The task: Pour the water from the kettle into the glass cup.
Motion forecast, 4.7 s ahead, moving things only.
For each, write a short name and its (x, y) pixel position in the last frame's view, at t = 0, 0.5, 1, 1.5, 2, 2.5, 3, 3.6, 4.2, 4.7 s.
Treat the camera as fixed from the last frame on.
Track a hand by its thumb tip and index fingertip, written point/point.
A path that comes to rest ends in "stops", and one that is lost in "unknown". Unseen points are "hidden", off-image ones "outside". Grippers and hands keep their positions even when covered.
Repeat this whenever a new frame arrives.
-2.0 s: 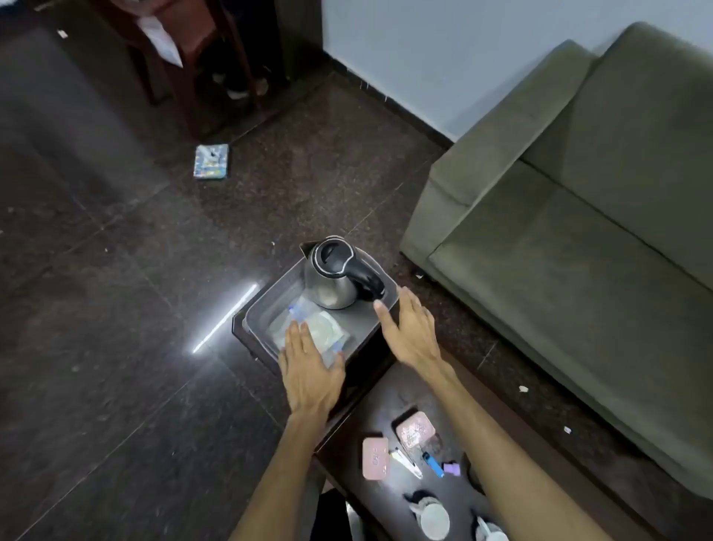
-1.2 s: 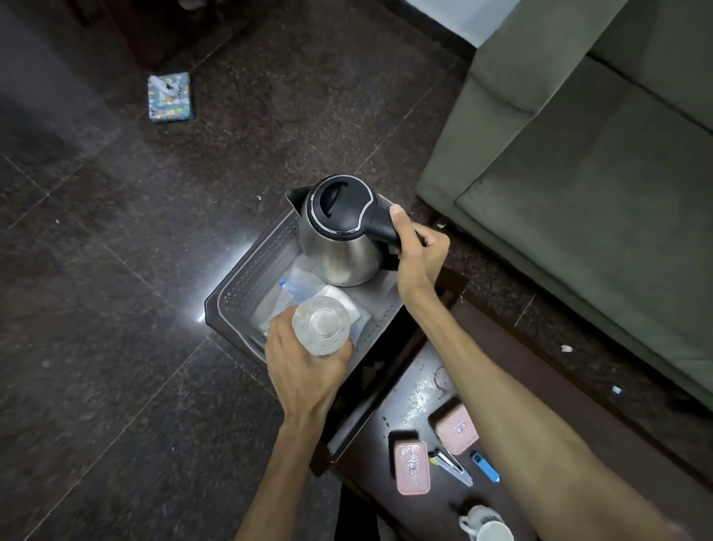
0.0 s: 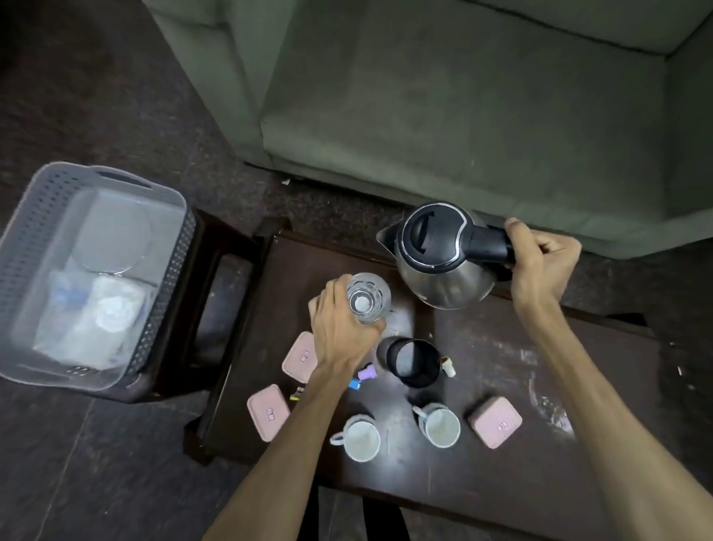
steel electric kettle: (446, 257) (466, 300) (459, 299) (458, 301) (459, 299) (458, 299) (458, 298) (458, 300) (469, 298) (395, 243)
clear drinking glass: (367, 298) (380, 307) stops
left hand: (380, 318)/(353, 281) (394, 322)/(366, 291) (394, 325)/(367, 293) (394, 323)/(367, 293) (394, 326)/(367, 294) (394, 323)/(368, 294) (394, 324)/(367, 294) (395, 326)/(368, 295) (398, 328)/(356, 287) (335, 288)/(307, 262)
right hand: (507, 220)/(527, 262) (488, 261)/(521, 291) (468, 264)/(499, 297) (465, 263)/(500, 296) (464, 263)/(503, 293) (467, 262)/(505, 296) (467, 263)/(506, 295) (467, 266)/(505, 300) (493, 260)/(533, 294) (463, 181)/(501, 228)

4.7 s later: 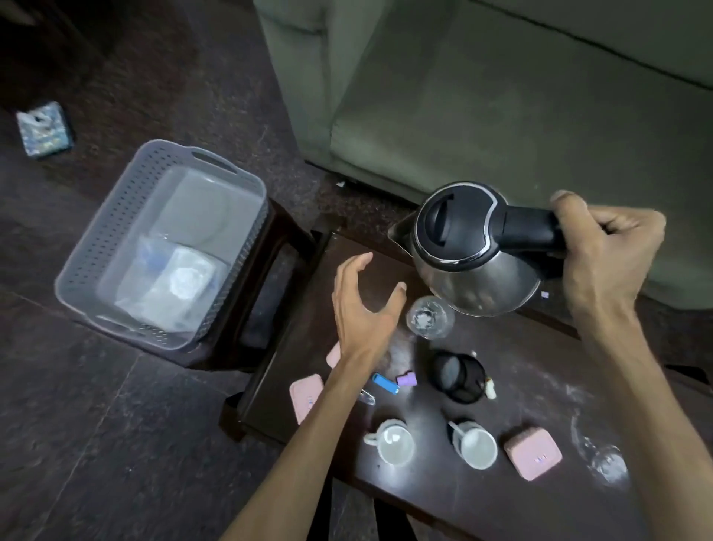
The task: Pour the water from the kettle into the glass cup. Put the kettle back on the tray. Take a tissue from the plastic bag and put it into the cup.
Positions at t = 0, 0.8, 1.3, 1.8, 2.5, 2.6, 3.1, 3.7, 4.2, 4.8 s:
steel electric kettle: (476, 249) (149, 164) (156, 185) stops
clear zip bag with blue seal: (170, 282) (170, 282) (170, 282) (163, 286) (171, 274) (185, 273) (328, 377) (393, 356) (430, 393) (448, 429)
white folded tissue: (182, 288) (182, 288) (182, 288) (182, 288) (165, 280) (182, 277) (331, 396) (378, 406) (425, 417) hidden
left hand: (399, 285)/(373, 258) (87, 195)/(89, 176) (117, 253)/(107, 233) (133, 292)/(123, 279) (205, 301)/(196, 277) (196, 303)/(189, 289) (273, 336)/(282, 318) (359, 364)/(370, 367) (401, 413)/(400, 409) (424, 453)/(424, 443)
right hand: (556, 196)/(591, 246) (158, 111)/(177, 148) (193, 146)/(194, 181) (159, 259)/(170, 261) (155, 263)/(184, 257) (205, 265)/(194, 255) (338, 306)/(328, 328) (500, 357)/(492, 343) (441, 431)/(439, 430) (444, 448)/(458, 448)

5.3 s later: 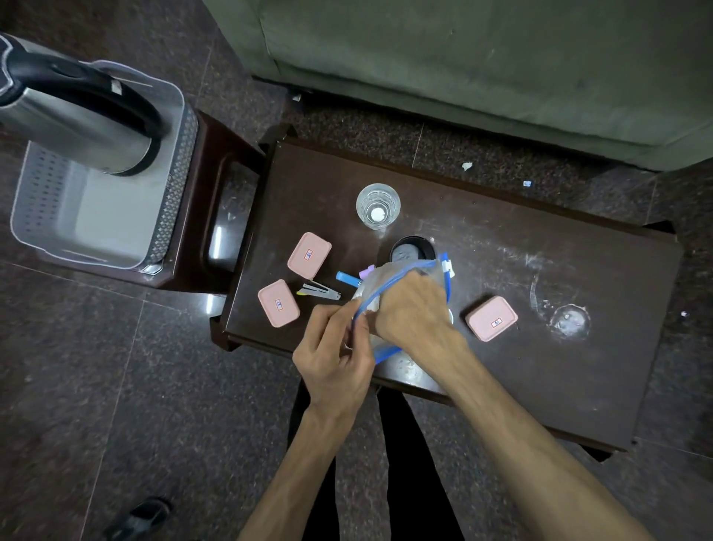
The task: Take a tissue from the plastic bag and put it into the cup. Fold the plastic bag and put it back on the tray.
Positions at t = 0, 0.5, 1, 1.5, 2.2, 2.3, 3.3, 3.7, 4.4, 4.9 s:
clear zip bag with blue seal: (396, 292) (386, 292) (358, 300) (365, 281) (327, 240) (324, 234) (142, 184) (98, 198) (107, 231) (96, 250)
white folded tissue: hidden (372, 303) (359, 308) (362, 279) (450, 252) (439, 255) (416, 255) stops
left hand: (348, 310)/(348, 303) (346, 310)/(345, 303) (331, 301)/(333, 296) (329, 304)/(334, 294) (284, 262)/(289, 251) (281, 260)/(286, 249) (27, 201)/(28, 190) outside (1, 192)/outside (1, 251)/outside
right hand: (372, 302)/(378, 285) (373, 303)/(379, 305) (342, 301)/(369, 310) (366, 282)/(370, 274) (496, 261)/(458, 243) (479, 255)/(444, 243) (74, 135)/(106, 156) (64, 189)/(69, 193) (74, 133)/(102, 176) (72, 217)/(56, 157)

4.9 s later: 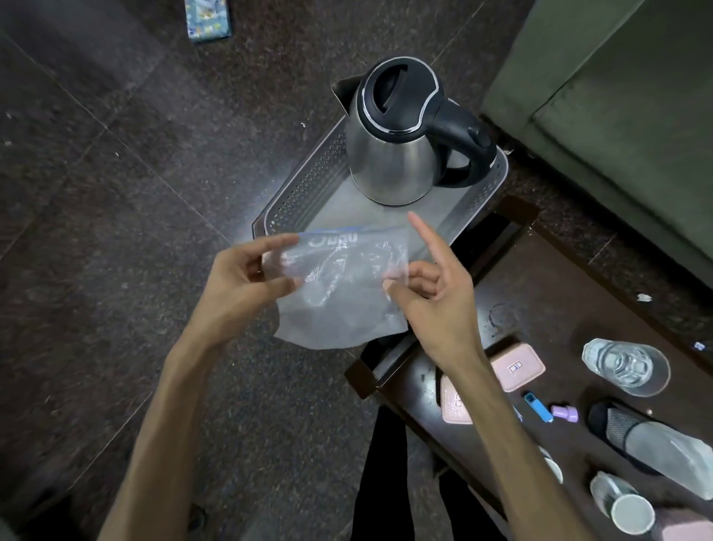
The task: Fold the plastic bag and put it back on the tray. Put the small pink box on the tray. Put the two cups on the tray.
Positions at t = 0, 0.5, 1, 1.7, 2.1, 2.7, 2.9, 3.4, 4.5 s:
clear zip bag with blue seal: (340, 284) (343, 246) (343, 240) (336, 240) stops
small pink box: (455, 402) (455, 402) (455, 402) (455, 402) (462, 398) (429, 323) (375, 273) (370, 282) (374, 285)
small pink box: (517, 366) (517, 366) (517, 366) (517, 366) (518, 368) (517, 301) (431, 245) (386, 251) (404, 252)
left hand: (304, 286)/(300, 241) (288, 206)/(295, 204) (330, 261)/(333, 241) (441, 361)/(447, 353) (456, 405)/(446, 394) (415, 342)/(398, 298) (359, 293)/(351, 253) (350, 292)/(334, 277) (551, 483)/(537, 466)
right hand: (387, 282)/(411, 219) (397, 240)/(397, 241) (362, 284)/(359, 260) (495, 360)/(490, 350) (548, 384)/(559, 370) (556, 303)/(537, 279) (459, 223)/(430, 214) (400, 251)/(388, 223) (627, 519)/(643, 505)

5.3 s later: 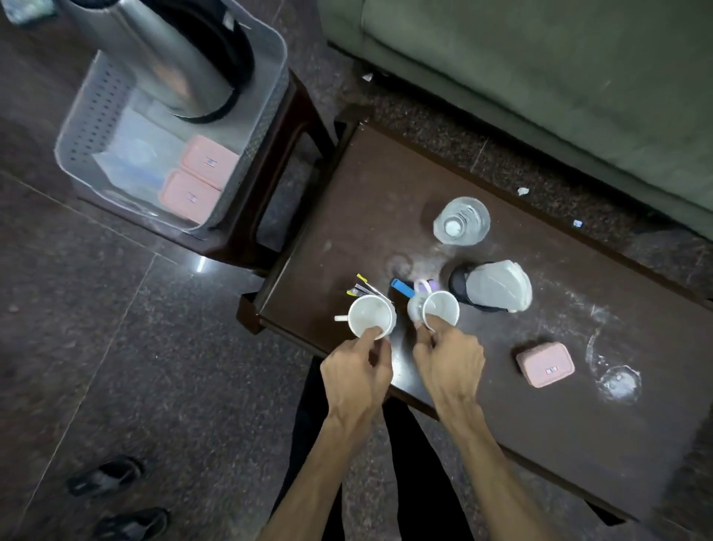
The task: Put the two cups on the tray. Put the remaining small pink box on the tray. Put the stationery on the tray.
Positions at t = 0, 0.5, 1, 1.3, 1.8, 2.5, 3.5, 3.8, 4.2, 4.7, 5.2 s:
small pink box: (209, 161) (209, 161) (209, 161) (209, 161) (209, 161) (209, 161) (209, 161) (209, 161) (207, 152) (204, 141) (214, 148)
small pink box: (545, 364) (545, 364) (545, 364) (545, 364) (545, 364) (553, 364) (345, 273) (234, 184) (144, 148) (149, 159) (150, 156)
small white cup: (370, 317) (122, 156) (98, 143) stops
small white cup: (437, 309) (165, 102) (124, 107) (126, 108) stops
left hand: (385, 341)/(382, 336) (146, 176)/(142, 168) (105, 156)/(113, 153) (109, 151)/(110, 146) (245, 210)/(248, 206) (474, 356)/(476, 350) (330, 288)/(318, 256) (212, 202)/(187, 172) (131, 153)/(99, 144) (148, 176)/(123, 168) (353, 301)/(362, 274)
right hand: (420, 326)/(423, 335) (166, 139)/(169, 139) (148, 137)/(146, 135) (147, 135)/(136, 114) (271, 187)/(263, 178) (542, 371)/(568, 374) (361, 276)/(366, 268) (241, 179)/(246, 167) (143, 128)/(149, 124) (186, 153)/(189, 139) (399, 292)/(398, 275)

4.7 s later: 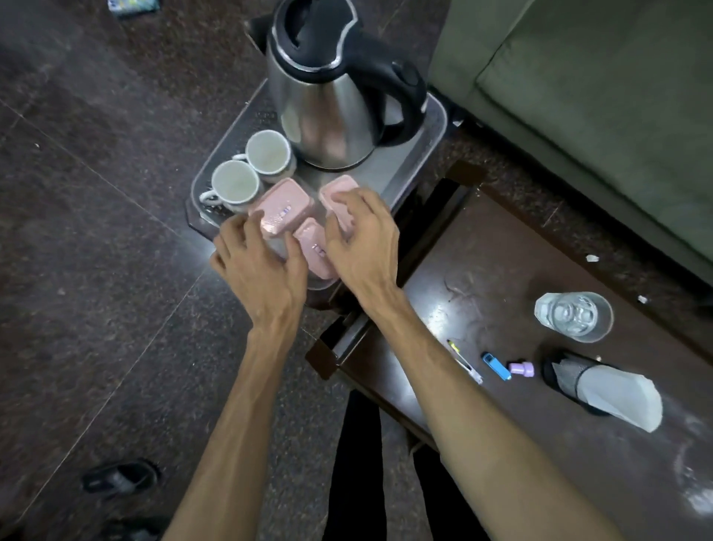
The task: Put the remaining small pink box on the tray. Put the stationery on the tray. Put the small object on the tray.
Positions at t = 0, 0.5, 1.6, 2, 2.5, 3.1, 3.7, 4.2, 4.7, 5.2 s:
grey and yellow stapler: (465, 363) (466, 369) (344, 254) (308, 245) stops
small blue stapler: (496, 366) (497, 367) (389, 233) (329, 239) (329, 247) stops
small purple bottle-shaped object: (521, 368) (521, 368) (521, 368) (521, 368) (521, 368) (521, 368) (527, 377) (511, 386) (412, 312) (291, 230)
small white bottle-shaped object: hidden hidden hidden hidden hidden hidden (639, 412) (586, 440) (486, 333) (341, 226)
left hand: (291, 234)/(264, 220) (454, 378)/(465, 349) (358, 261)/(338, 261) (319, 243)/(298, 248) (313, 259)/(297, 250) (488, 383)/(484, 365) (525, 387)/(531, 373) (516, 398)/(520, 384) (423, 322)/(420, 308) (296, 230)/(290, 211)
right hand: (336, 218)/(338, 202) (504, 377)/(503, 358) (404, 240)/(400, 230) (341, 236)/(345, 228) (356, 264)/(355, 254) (526, 404)/(526, 396) (613, 409)/(617, 385) (564, 435)/(567, 423) (462, 332)/(468, 316) (333, 220)/(339, 219)

